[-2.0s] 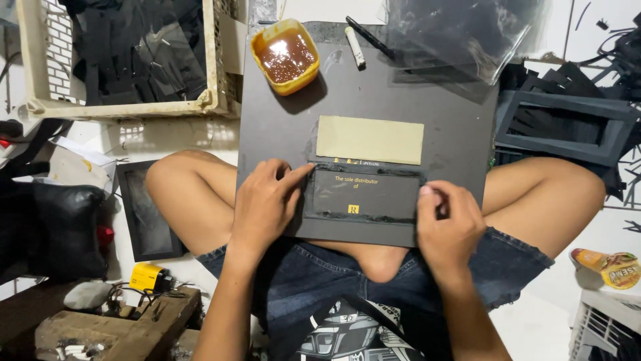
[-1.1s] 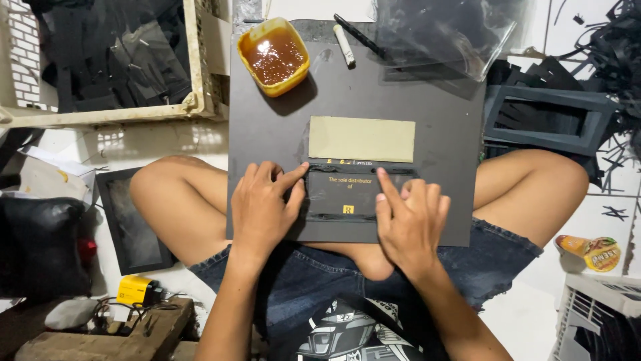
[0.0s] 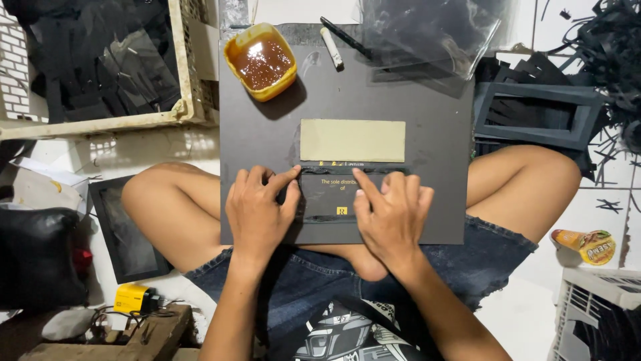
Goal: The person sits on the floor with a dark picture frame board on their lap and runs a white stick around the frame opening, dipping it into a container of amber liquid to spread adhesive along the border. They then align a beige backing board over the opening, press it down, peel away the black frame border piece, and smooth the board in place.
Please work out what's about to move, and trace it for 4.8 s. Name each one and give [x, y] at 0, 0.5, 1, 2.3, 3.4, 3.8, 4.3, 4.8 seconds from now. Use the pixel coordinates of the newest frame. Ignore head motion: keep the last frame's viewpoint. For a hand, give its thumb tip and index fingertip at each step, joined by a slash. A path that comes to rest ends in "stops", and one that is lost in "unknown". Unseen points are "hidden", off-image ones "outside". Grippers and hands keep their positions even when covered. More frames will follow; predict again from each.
left hand: [294, 182]/[299, 174] [289, 183]/[297, 175] [290, 170]/[280, 163] [289, 168]/[279, 161] [299, 223]/[279, 202] [301, 222]/[281, 201] [302, 222]/[282, 201] [392, 213]/[398, 177]
right hand: [361, 190]/[355, 174] [377, 187]/[369, 171] [309, 192]/[294, 177] [313, 247]/[298, 228] [376, 236]/[361, 215] [410, 239]/[400, 215] [422, 233]/[411, 214] [425, 212]/[414, 195]

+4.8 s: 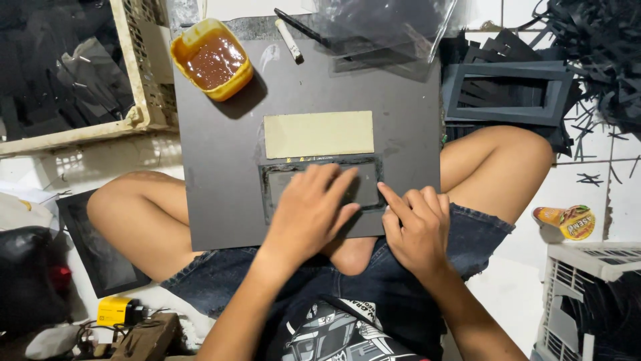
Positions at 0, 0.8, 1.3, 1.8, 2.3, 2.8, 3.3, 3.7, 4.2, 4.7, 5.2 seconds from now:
left hand: [356, 207]/[357, 170] [359, 192]/[371, 155] [346, 185]/[363, 153] [307, 193]/[306, 164] [307, 190]/[306, 162] [331, 182]/[337, 166] [364, 175]/[376, 153] [341, 182]/[359, 150] [259, 195]/[262, 169] [256, 188]/[261, 169] [254, 189]/[263, 171]
right hand: [391, 202]/[377, 186] [394, 217]/[374, 199] [394, 216]/[377, 200] [329, 189]/[323, 165] [379, 181]/[373, 162] [396, 184]/[383, 162] [396, 215]/[376, 197] [402, 224]/[386, 208] [341, 221]/[343, 212] [296, 202]/[295, 197] [368, 190]/[368, 190]

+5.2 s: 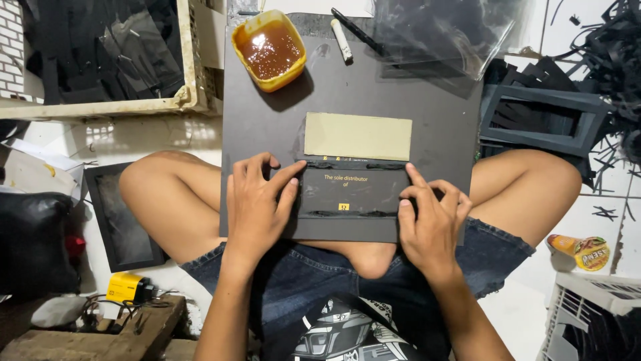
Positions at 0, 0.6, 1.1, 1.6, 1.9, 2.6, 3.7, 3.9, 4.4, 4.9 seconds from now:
black rectangular frame with clear film window: [355, 190] [355, 192] [366, 200] [355, 205] [353, 203] [356, 205] [353, 198] [356, 200] [352, 206] [349, 205]
left hand: [295, 183]/[305, 167] [303, 181]/[302, 164] [303, 212]/[307, 209] [290, 205]/[304, 181] [303, 200]/[315, 177] [306, 192]/[315, 180] [396, 193]/[411, 174] [398, 196]/[410, 173] [283, 175]/[280, 157] [293, 183]/[280, 168]
right hand: [404, 198]/[403, 198] [408, 177]/[416, 163] [435, 208]/[433, 202] [403, 219]/[407, 184] [350, 209]/[343, 177] [406, 205]/[402, 186] [418, 236]/[408, 212] [411, 250]/[412, 222] [362, 229]/[360, 196] [307, 225]/[291, 202]

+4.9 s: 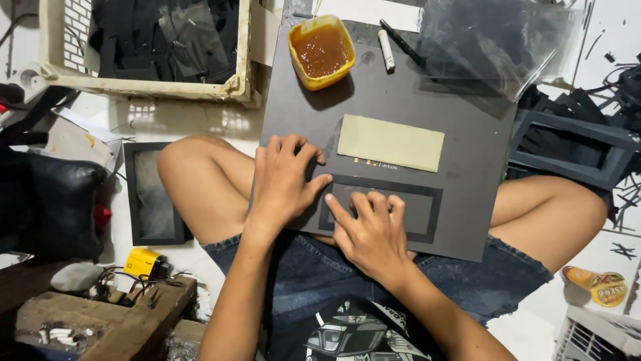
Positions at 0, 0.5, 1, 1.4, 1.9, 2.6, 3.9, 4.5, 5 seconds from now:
black rectangular frame with clear film window: [381, 209] [383, 208] [382, 208] [384, 208] [389, 211] [386, 206] [384, 205] [388, 208] [392, 217]
left hand: [328, 180]/[318, 164] [328, 189]/[322, 159] [320, 220]/[332, 165] [325, 219]/[337, 165] [332, 183]/[329, 153] [334, 178]/[328, 149] [430, 197]/[442, 192] [345, 185]/[356, 158] [337, 199]/[337, 188]
right hand: [338, 222]/[326, 198] [337, 247]/[332, 218] [371, 253]/[370, 224] [442, 261]/[436, 234] [397, 230]/[392, 203] [420, 215]/[414, 194] [445, 252]/[436, 231] [441, 216]/[455, 187] [445, 214]/[458, 200]

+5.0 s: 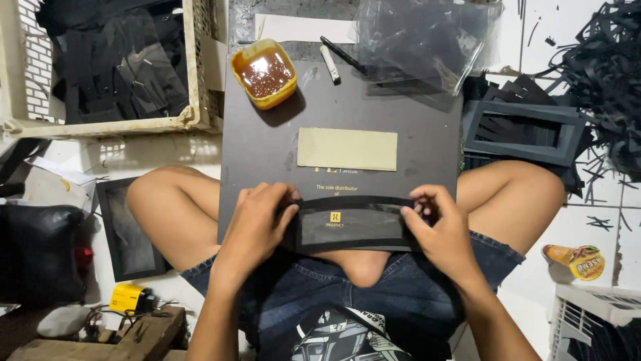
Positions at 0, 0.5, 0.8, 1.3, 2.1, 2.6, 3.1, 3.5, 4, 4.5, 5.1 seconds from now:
black rectangular frame with clear film window: [352, 222] [351, 209] [350, 209] [353, 214] [357, 203] [343, 216] [343, 216] [344, 219] [307, 209] [124, 237] [143, 226]
left hand: [295, 210]/[295, 200] [288, 213]/[294, 206] [283, 204]/[285, 182] [297, 206]/[298, 188] [294, 210]/[300, 207] [266, 222]/[274, 201] [283, 208]/[287, 181] [291, 207]/[292, 192] [239, 207]/[236, 189] [100, 288]/[87, 286] [137, 279]/[126, 279]
right hand: [403, 212]/[413, 197] [417, 233]/[406, 219] [419, 213]/[416, 197] [409, 217]/[412, 203] [422, 210]/[420, 201] [416, 230]/[406, 215] [402, 215]/[400, 192] [397, 212]/[403, 195] [371, 194]/[377, 170] [102, 188]/[85, 169] [121, 182]/[113, 178]

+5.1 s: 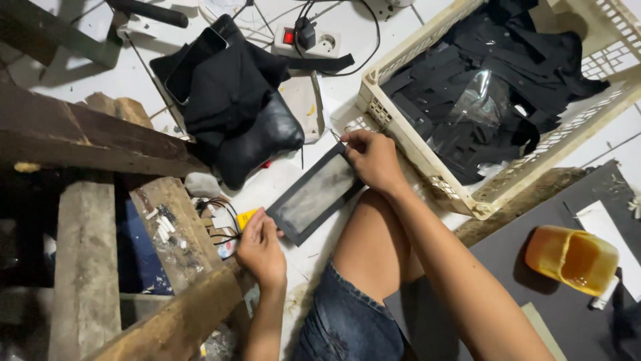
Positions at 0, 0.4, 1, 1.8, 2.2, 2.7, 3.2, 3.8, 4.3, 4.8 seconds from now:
black rectangular frame with clear film window: [317, 193] [318, 190] [318, 190] [316, 191] [314, 190] [328, 180] stops
left hand: [270, 220]/[261, 209] [282, 235]/[265, 215] [297, 240]/[281, 216] [309, 235]/[285, 189] [312, 237]/[282, 188] [306, 232]/[277, 189] [383, 254]/[384, 252] outside outside outside
right hand: [345, 153]/[342, 142] [371, 154]/[359, 138] [366, 166]/[348, 135] [358, 193]/[324, 145] [349, 200]/[321, 137] [416, 260]/[431, 214] outside outside outside outside

